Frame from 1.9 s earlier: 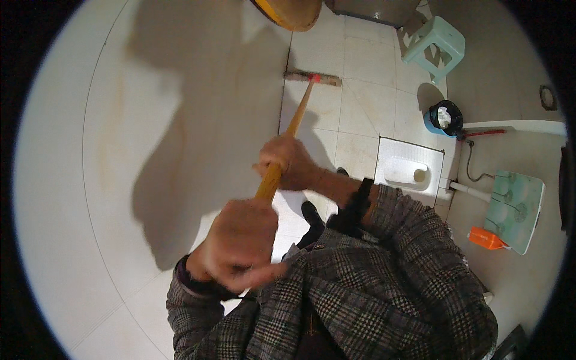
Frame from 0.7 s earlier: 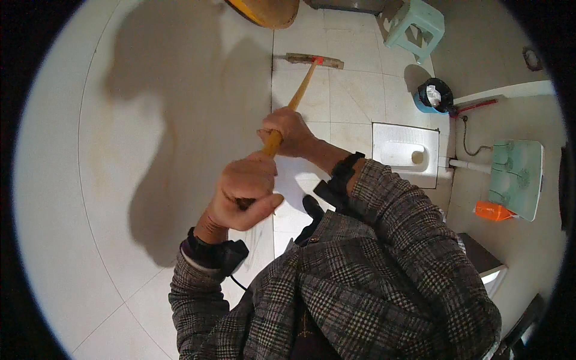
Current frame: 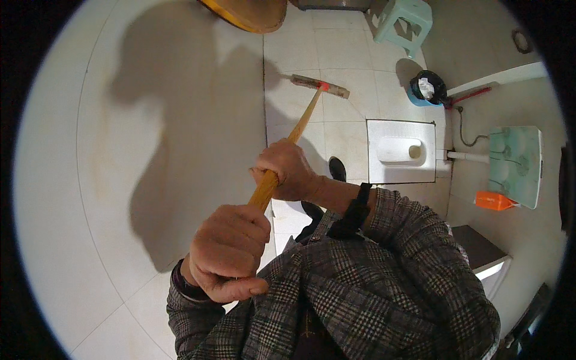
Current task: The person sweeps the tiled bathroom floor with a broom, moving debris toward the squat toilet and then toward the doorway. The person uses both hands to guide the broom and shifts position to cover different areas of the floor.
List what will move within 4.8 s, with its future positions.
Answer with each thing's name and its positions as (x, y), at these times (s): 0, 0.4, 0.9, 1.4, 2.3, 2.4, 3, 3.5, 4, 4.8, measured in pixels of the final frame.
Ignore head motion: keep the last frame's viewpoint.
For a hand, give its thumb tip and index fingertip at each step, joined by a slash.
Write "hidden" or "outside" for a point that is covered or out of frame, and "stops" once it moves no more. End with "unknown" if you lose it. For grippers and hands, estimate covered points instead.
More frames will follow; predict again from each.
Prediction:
broom with yellow wooden handle: (299, 129) (313, 117) (328, 114) (341, 112) (358, 40) (356, 36) (358, 17) (362, 18) (362, 21) (351, 13)
left hand: (253, 272)/(232, 267) (281, 254)/(257, 246) (291, 230)/(260, 231) (300, 236)/(272, 228) (367, 108)/(355, 105) (368, 102)/(357, 100) (379, 62)/(362, 60) (376, 58)/(358, 54) (371, 68)/(356, 62) (355, 51)/(340, 48)
right hand: (259, 179)/(267, 176) (275, 165)/(283, 162) (282, 154)/(291, 153) (288, 147)/(297, 145) (331, 67)/(341, 69) (332, 66)/(342, 67) (330, 44)/(343, 45) (327, 44)/(341, 47) (322, 51)/(334, 54) (321, 36)/(332, 37)

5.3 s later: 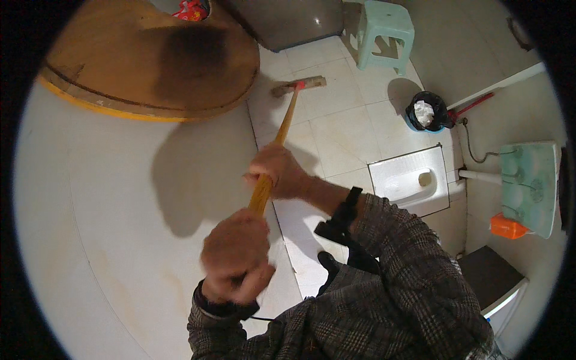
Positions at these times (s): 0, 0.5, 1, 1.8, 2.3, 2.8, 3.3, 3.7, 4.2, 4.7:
broom with yellow wooden handle: (283, 131) (285, 137) (296, 124) (321, 140) (321, 97) (334, 115) (332, 148) (316, 201) (295, 244) (293, 234)
left hand: (274, 262)/(252, 269) (293, 248)/(274, 261) (306, 227)/(283, 237) (321, 280)/(294, 287) (341, 174)/(319, 183) (322, 218)/(305, 226) (307, 253)/(289, 265) (294, 308)/(276, 316) (263, 339)/(252, 341) (273, 330)/(258, 329)
right hand: (251, 179)/(265, 180) (261, 181)/(274, 178) (270, 162)/(282, 161) (284, 188)/(292, 185) (298, 132)/(307, 128) (287, 149)/(302, 149) (284, 170)/(296, 169) (278, 217)/(284, 217) (257, 240)/(274, 241) (262, 235)/(267, 233)

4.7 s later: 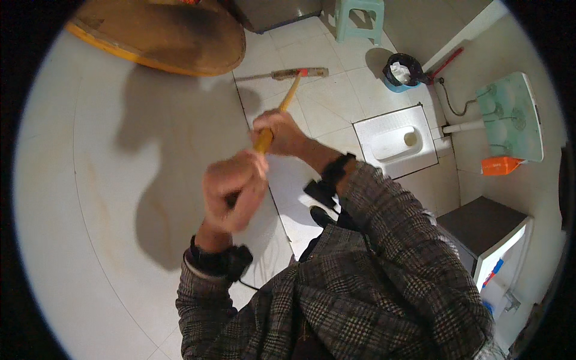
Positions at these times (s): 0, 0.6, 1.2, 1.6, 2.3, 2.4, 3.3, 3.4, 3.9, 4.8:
broom with yellow wooden handle: (284, 104) (309, 96) (333, 79) (361, 87) (373, 73) (372, 69) (369, 93) (367, 105) (357, 138) (350, 143)
left hand: (268, 181)/(250, 192) (292, 184)/(272, 190) (341, 147)/(315, 152) (362, 176)/(332, 173) (384, 144)/(357, 141) (384, 131)/(360, 130) (349, 178)/(326, 174) (345, 203)/(321, 198) (316, 256)/(291, 253) (315, 266)/(290, 262)
right hand: (255, 143)/(259, 139) (271, 128)/(285, 127) (302, 108)/(313, 106) (320, 115)/(333, 116) (333, 97)/(341, 97) (335, 91)/(344, 92) (313, 112)/(328, 116) (312, 126)/(326, 129) (299, 164)/(310, 162) (291, 170)/(300, 166)

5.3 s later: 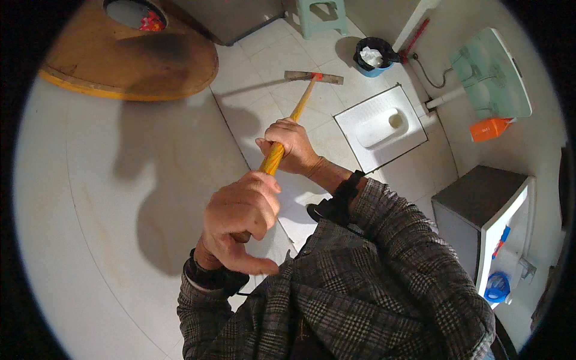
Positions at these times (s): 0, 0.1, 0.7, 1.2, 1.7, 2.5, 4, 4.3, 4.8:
broom with yellow wooden handle: (296, 113) (294, 103) (286, 50) (279, 46) (276, 52) (279, 73) (244, 46) (245, 60) (235, 76)
left hand: (282, 255)/(246, 236) (285, 247)/(246, 231) (286, 102)/(260, 111) (263, 100)/(238, 111) (242, 108)/(226, 120) (230, 170)/(200, 186) (227, 88)/(209, 100) (220, 117)/(201, 133) (198, 149)/(182, 164)
right hand: (258, 145)/(275, 145) (259, 138)/(276, 139) (261, 84)/(272, 82) (249, 82)/(262, 80) (240, 94)/(252, 89) (244, 135)/(249, 132) (219, 91)/(229, 88) (226, 119)/(229, 113) (215, 131)/(222, 127)

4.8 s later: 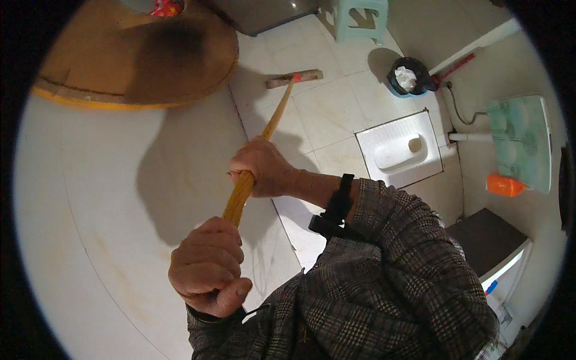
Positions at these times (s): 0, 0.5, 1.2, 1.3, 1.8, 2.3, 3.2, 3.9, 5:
broom with yellow wooden handle: (269, 130) (261, 148) (269, 140) (267, 133) (235, 122) (219, 185) (227, 249) (225, 251) (239, 265)
left hand: (242, 276)/(225, 285) (222, 312)/(207, 310) (245, 292)/(216, 285) (247, 262)/(223, 266) (241, 199)/(231, 213) (212, 317)/(206, 316) (225, 354)/(223, 355) (230, 335)/(225, 338) (245, 348)/(234, 348)
right hand: (238, 176)/(247, 174) (231, 195)/(242, 194) (237, 177)/(245, 176) (238, 170)/(246, 166) (225, 157)/(234, 151) (210, 230)/(220, 225) (223, 272)/(229, 268) (220, 260)/(226, 257) (226, 269)/(236, 266)

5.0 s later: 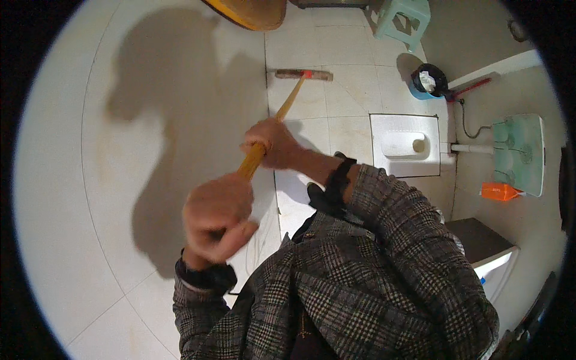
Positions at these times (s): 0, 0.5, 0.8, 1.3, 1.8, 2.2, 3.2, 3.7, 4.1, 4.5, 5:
broom with yellow wooden handle: (282, 112) (279, 124) (275, 124) (280, 124) (307, 122) (318, 122) (413, 41) (432, 43) (434, 44) (436, 46) (407, 44)
left hand: (256, 224)/(230, 230) (235, 235)/(212, 240) (226, 233)/(202, 234) (230, 225)/(206, 227) (249, 218)/(222, 216) (257, 231)/(225, 225) (423, 72)/(402, 60) (457, 80)/(441, 65) (441, 82)/(432, 71) (448, 80)/(440, 72) (416, 81)/(407, 81)
right hand: (239, 150)/(253, 148) (238, 158)/(254, 156) (237, 154)/(245, 152) (241, 149)/(253, 148) (260, 140)/(273, 142) (266, 144)/(279, 148) (356, 56)/(369, 62) (375, 55)/(389, 62) (389, 54)/(399, 59) (384, 53)/(397, 60) (348, 63)/(360, 67)

